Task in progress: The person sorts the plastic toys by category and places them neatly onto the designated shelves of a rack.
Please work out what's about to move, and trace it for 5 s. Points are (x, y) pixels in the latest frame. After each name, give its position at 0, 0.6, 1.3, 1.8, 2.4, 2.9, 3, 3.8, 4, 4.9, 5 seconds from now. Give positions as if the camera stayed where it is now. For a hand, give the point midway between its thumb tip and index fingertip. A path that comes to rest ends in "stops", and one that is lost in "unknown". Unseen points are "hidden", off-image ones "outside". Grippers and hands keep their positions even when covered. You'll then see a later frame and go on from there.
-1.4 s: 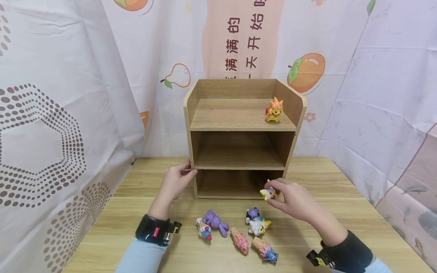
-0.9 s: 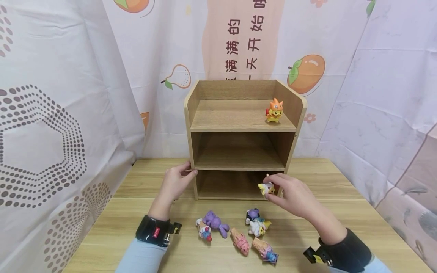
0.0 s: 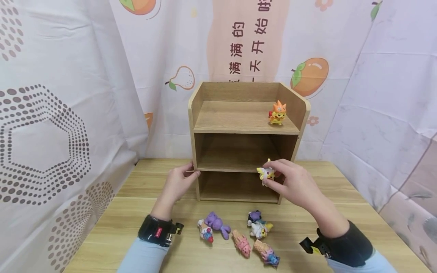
Pikachu figure in white hood with yellow ears: (267, 174) (264, 159) (266, 146) (266, 135) (261, 124) (255, 118) (254, 117) (246, 114) stops
right hand: (268, 177) (265, 162) (267, 146) (267, 134) (263, 123) (256, 117) (255, 116) (247, 111) stops

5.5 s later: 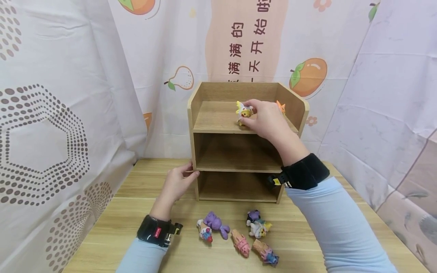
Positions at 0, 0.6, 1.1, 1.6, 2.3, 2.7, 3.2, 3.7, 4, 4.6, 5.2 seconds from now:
right hand: (246, 111) (248, 111) (247, 111) (248, 111) (249, 111) (253, 112) (259, 121) (261, 141) (260, 157) (259, 183) (260, 204)

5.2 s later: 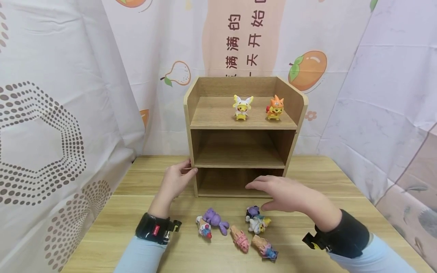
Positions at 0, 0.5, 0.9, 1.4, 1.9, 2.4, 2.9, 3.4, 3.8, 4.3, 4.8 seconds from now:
Pikachu figure in white and pale blue hood: (257, 224) (257, 224) (257, 224) (256, 226) (255, 226) (255, 226) (255, 226) (256, 223) (255, 220) (253, 215) (251, 208)
right hand: (259, 201) (260, 217) (260, 226) (260, 228) (260, 228) (260, 228) (261, 228) (260, 227) (259, 224) (255, 218) (252, 211)

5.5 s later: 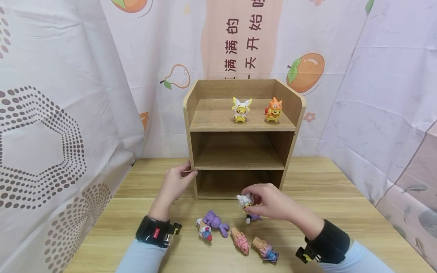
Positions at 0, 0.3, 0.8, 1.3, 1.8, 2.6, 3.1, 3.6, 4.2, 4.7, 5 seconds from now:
Pikachu figure in white and pale blue hood: (246, 202) (244, 198) (238, 189) (236, 179) (236, 168) (234, 154) (231, 145) (230, 134) (225, 120) (222, 112) (219, 111)
right hand: (247, 204) (245, 200) (240, 191) (238, 181) (239, 169) (237, 154) (234, 144) (233, 133) (229, 118) (225, 109) (222, 108)

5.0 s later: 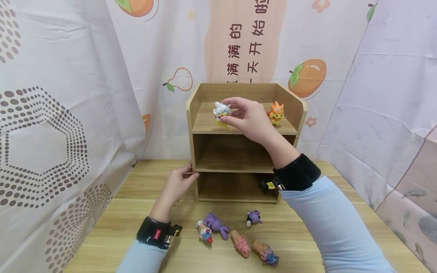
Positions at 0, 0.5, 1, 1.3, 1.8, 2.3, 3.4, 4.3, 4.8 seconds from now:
Pikachu figure in white and pale blue hood: (222, 114) (215, 113) (211, 112) stops
right hand: (225, 111) (217, 109) (213, 108) (212, 109) (212, 111) (213, 111) (213, 111) (214, 110) (219, 114)

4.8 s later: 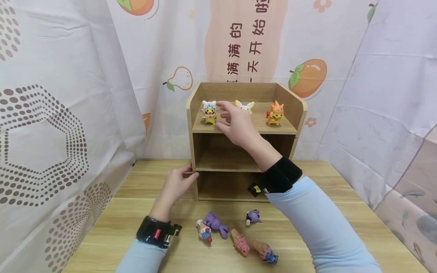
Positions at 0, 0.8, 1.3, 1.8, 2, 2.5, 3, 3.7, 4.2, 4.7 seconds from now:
right hand: (219, 113) (235, 141) (249, 158) (267, 172) (272, 176) (288, 188) (307, 201) (322, 212) (327, 225) (332, 237)

